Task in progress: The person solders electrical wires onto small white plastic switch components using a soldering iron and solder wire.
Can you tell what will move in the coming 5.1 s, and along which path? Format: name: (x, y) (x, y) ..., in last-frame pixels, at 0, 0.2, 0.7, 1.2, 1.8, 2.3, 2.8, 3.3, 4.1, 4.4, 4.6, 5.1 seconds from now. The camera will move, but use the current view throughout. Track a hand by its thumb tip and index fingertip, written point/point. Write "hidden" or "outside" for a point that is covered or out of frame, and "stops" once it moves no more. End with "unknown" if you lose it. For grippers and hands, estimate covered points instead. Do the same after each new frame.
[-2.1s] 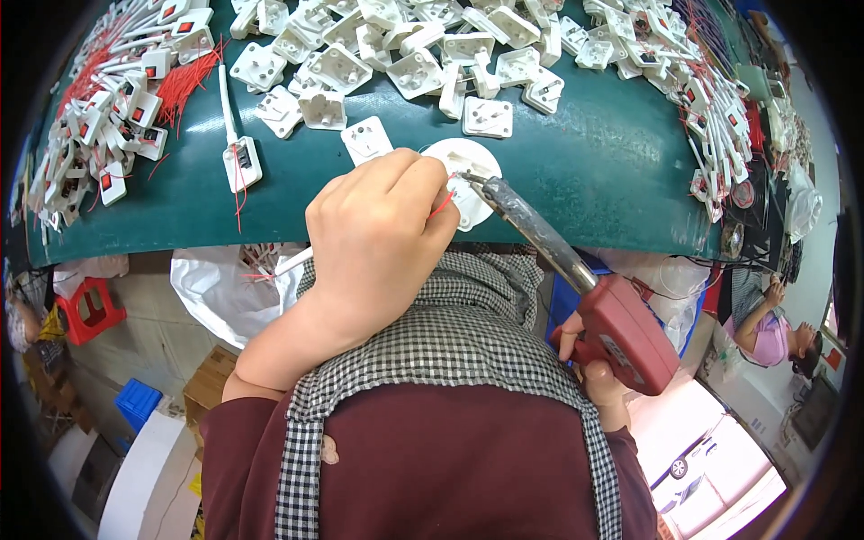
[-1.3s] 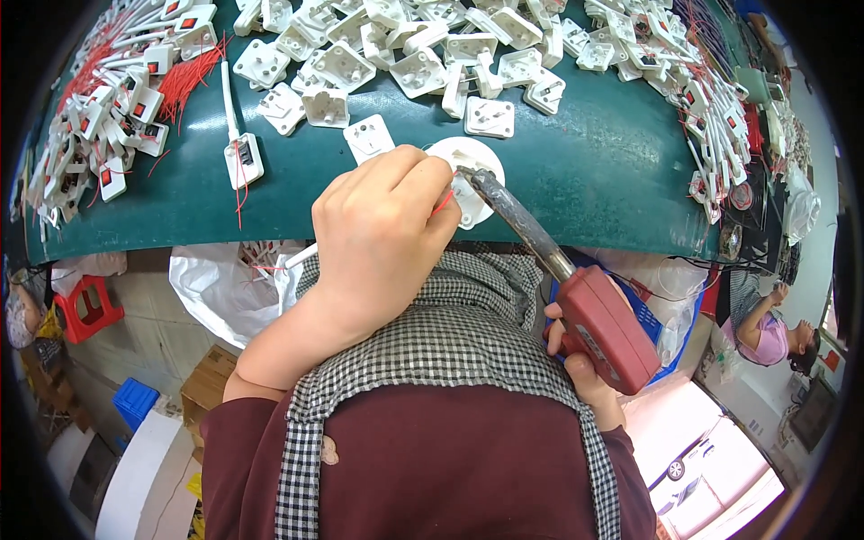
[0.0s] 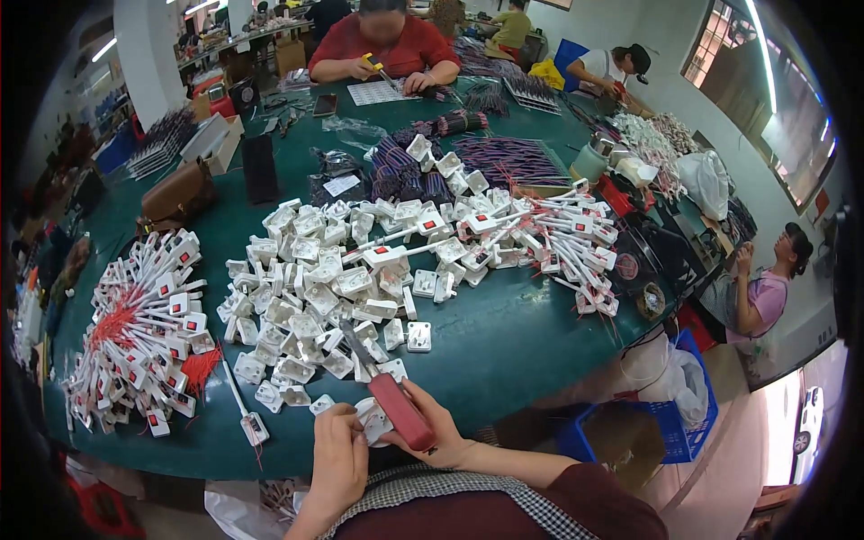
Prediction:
red soldering gun: (391, 398) (388, 395) (386, 392) (445, 401) (538, 445) (547, 437) (538, 444) (538, 431) (547, 439) (540, 437) (539, 438) (550, 426)
left hand: (364, 437)/(357, 424) (357, 430)/(355, 426) (366, 434)/(364, 427) (372, 431)/(366, 430) (378, 431)/(370, 433) stops
right hand: (383, 439)/(401, 378) (380, 439)/(400, 378) (381, 438)/(396, 371) (420, 432)/(427, 384) (525, 494)/(517, 436) (532, 480)/(524, 447) (522, 488)/(518, 462) (537, 471)/(525, 428) (530, 474)/(520, 452) (528, 476)/(516, 453) (524, 477)/(515, 450) (550, 465)/(535, 419)

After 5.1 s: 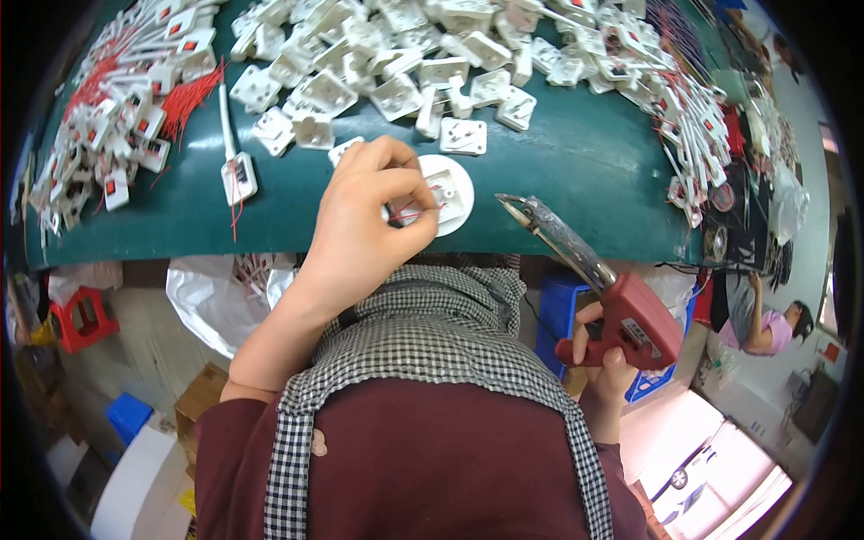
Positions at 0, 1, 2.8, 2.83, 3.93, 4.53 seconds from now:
red soldering gun: (626, 305) (731, 184) (604, 224) (605, 224) (610, 213) (582, 207)
white switch housing with stem and red wires: (396, 213) (179, 290) hidden hidden hidden hidden
white plastic plug base: (441, 194) (188, 266) hidden hidden hidden hidden
white plastic plug base: (313, 131) (313, 131) (343, 136) (345, 137) (409, 181) (409, 184)
left hand: (422, 214)/(418, 208) (207, 274)/(172, 267) (322, 120)/(357, 99) (321, 115)/(358, 96) (390, 149)/(382, 165) (389, 174)/(387, 180)
right hand: (614, 356)/(604, 282) (703, 180)/(752, 175) (567, 227)/(633, 218) (569, 225)/(636, 219) (570, 224)/(637, 210) (551, 226)/(610, 203)

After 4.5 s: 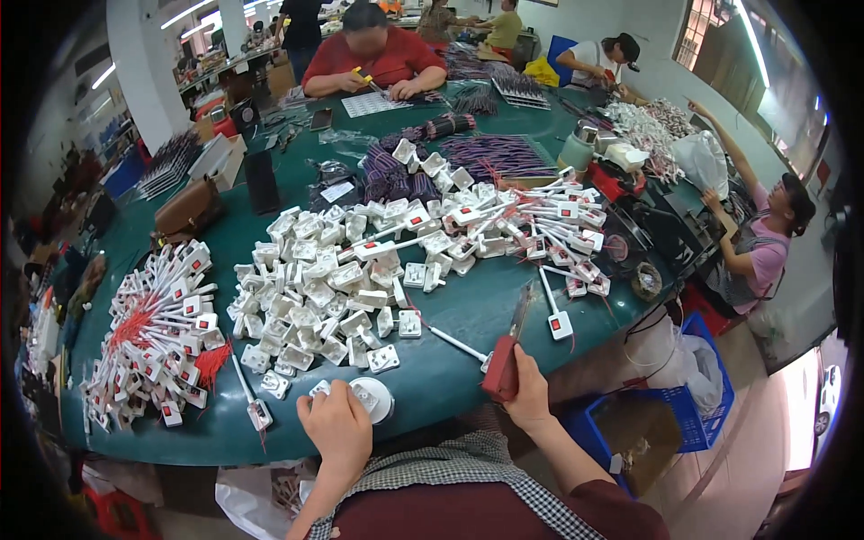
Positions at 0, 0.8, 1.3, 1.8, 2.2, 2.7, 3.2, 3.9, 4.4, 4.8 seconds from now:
red soldering gun: (504, 359) (508, 355) (510, 369) (522, 355) (497, 372) (506, 371) (519, 366) (483, 387) (446, 394) (468, 416)
white switch housing with stem and red wires: (489, 364) (491, 360) (494, 373) (501, 360) (485, 375) (489, 371) (495, 367) (436, 428) (405, 458) (394, 467)
white plastic plug base: (363, 398) (377, 387) (369, 394) (361, 401) (367, 399) hidden hidden (364, 403) stops
left hand: (349, 396)/(349, 399) (378, 403)/(384, 380) (367, 411)/(372, 384) (364, 410)/(368, 374) (367, 428)/(372, 395) (382, 420)/(375, 386) (388, 413)/(378, 378) (434, 445)/(423, 389) (398, 443)/(418, 403) (420, 468)/(423, 466)
right hand: (493, 385)/(518, 343) (497, 383)/(521, 338) (499, 391)/(521, 350) (507, 379)/(532, 338) (496, 396)/(512, 357) (492, 400)/(514, 354) (501, 384)/(534, 351) (449, 442)/(488, 348) (418, 462)/(443, 357) (424, 454)/(475, 388)

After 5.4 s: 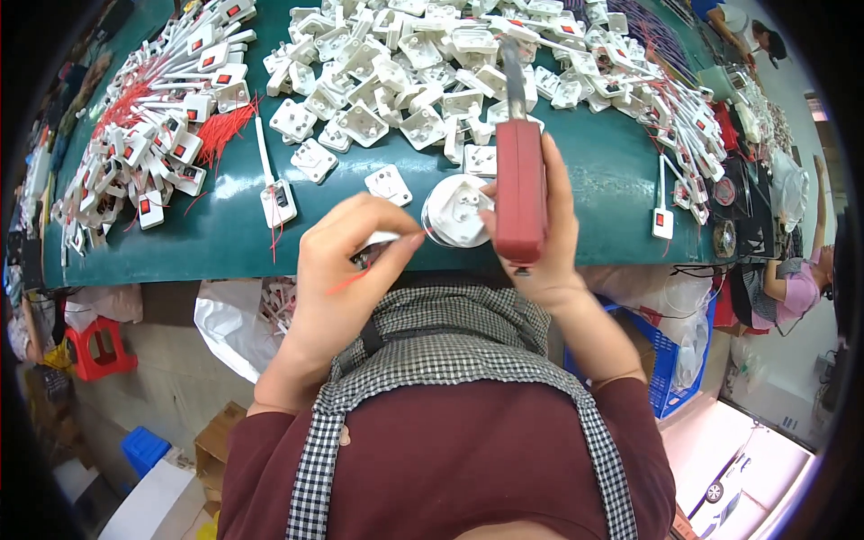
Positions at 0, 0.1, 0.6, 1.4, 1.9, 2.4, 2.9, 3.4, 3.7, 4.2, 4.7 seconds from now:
red soldering gun: (518, 173) (505, 157) (564, 213) (599, 322) (592, 328) (624, 285) (507, 166) (525, 192) (525, 198) (535, 201) (630, 322)
white switch housing with stem and red wires: (375, 246) (404, 234) (404, 242) (403, 241) (404, 242) (402, 242) (414, 241) (423, 239) (422, 233) (429, 234) (440, 231)
left hand: (415, 248)/(414, 237) (433, 227)/(433, 217) (443, 219)/(443, 213) (448, 222)/(444, 218) (446, 221)/(443, 219) (442, 219)/(437, 220) (447, 227)/(448, 203) (455, 255)/(456, 241) (461, 248)/(465, 222) (447, 228)/(451, 218) (453, 230)/(449, 225)
right hand: (484, 211)/(543, 133) (485, 210)/(513, 109) (495, 256)/(548, 176) (557, 366)/(562, 312) (550, 358)/(558, 317) (601, 347)/(589, 279) (480, 236)/(490, 132) (460, 241)/(542, 159) (461, 244)/(561, 170) (464, 247)/(559, 174) (615, 378)/(597, 316)

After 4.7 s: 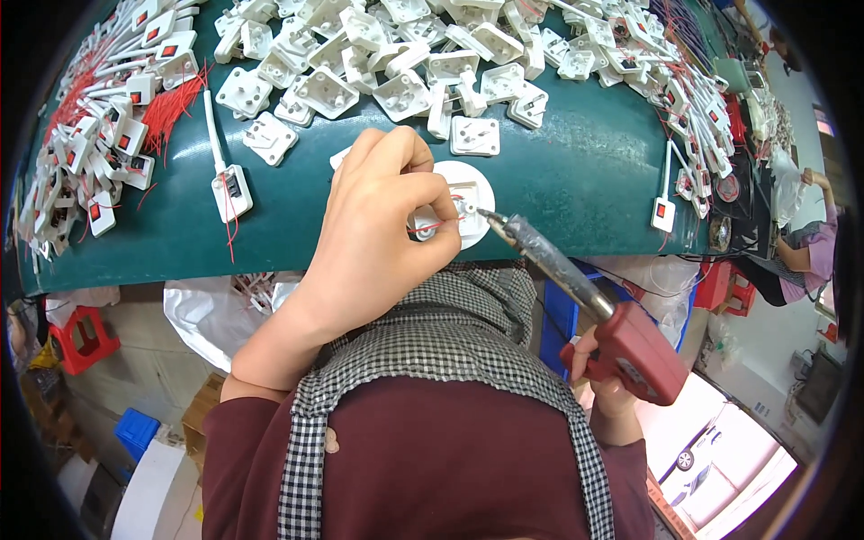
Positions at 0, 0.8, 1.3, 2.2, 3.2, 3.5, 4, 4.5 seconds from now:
red soldering gun: (625, 335) (612, 340) (632, 334) (672, 222) (664, 276) (661, 257) (661, 262) (662, 267)
white switch housing with stem and red wires: (421, 227) (426, 222) (421, 221) (279, 268) hidden hidden hidden hidden
white plastic plug base: (460, 205) (460, 205) (460, 205) (332, 226) hidden hidden hidden hidden
white switch housing with stem and red wires: (663, 213) (663, 213) (663, 213) hidden (636, 250) (630, 231) (630, 237) (631, 242)
white plastic plug base: (339, 159) (339, 159) (339, 159) (339, 159) (349, 172) (324, 161) (450, 181) (454, 183)
left hand: (437, 225)/(432, 222) (438, 226)/(435, 216) (437, 225)/(432, 213) (331, 257)/(269, 216) (359, 185)/(343, 152) (348, 180)/(337, 128) (424, 227)/(463, 191) (428, 211)/(468, 190)
right hand: (603, 395)/(589, 320) (565, 371)/(593, 311) (602, 392)/(607, 304) (651, 223)/(703, 214) (630, 264)/(690, 282) (621, 248)/(689, 263) (622, 252)/(690, 266) (623, 258)/(691, 273)

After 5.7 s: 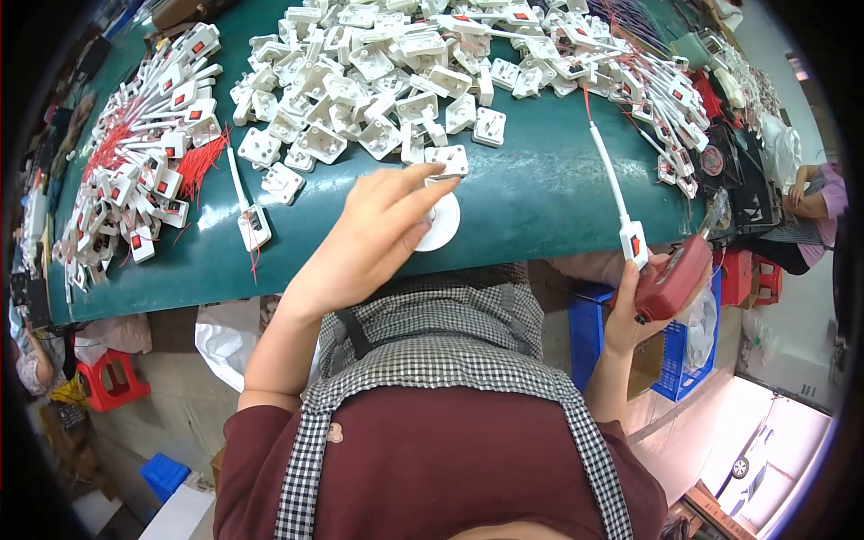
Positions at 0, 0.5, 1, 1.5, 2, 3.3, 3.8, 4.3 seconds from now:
red soldering gun: (678, 273) (686, 272) (588, 232) (621, 202) (622, 216) (505, 168) (544, 170) (597, 301)
white switch housing with stem and red wires: (633, 244) (640, 240) (532, 245) (478, 223) (478, 243) (367, 235) (366, 247) (366, 250)
left hand: (420, 225)/(450, 182) (432, 228)/(465, 177) (490, 264)/(528, 213) (497, 262)/(504, 196) (502, 265)/(492, 221) (400, 229)/(401, 212) (410, 212)/(402, 212) (411, 219)/(405, 216)
right hand: (629, 263)/(700, 264) (629, 264)/(701, 265) (522, 273)/(647, 202) (542, 241)/(629, 160) (521, 252)/(617, 175) (463, 215)/(530, 125) (477, 217)/(519, 124) (572, 360)/(559, 290)

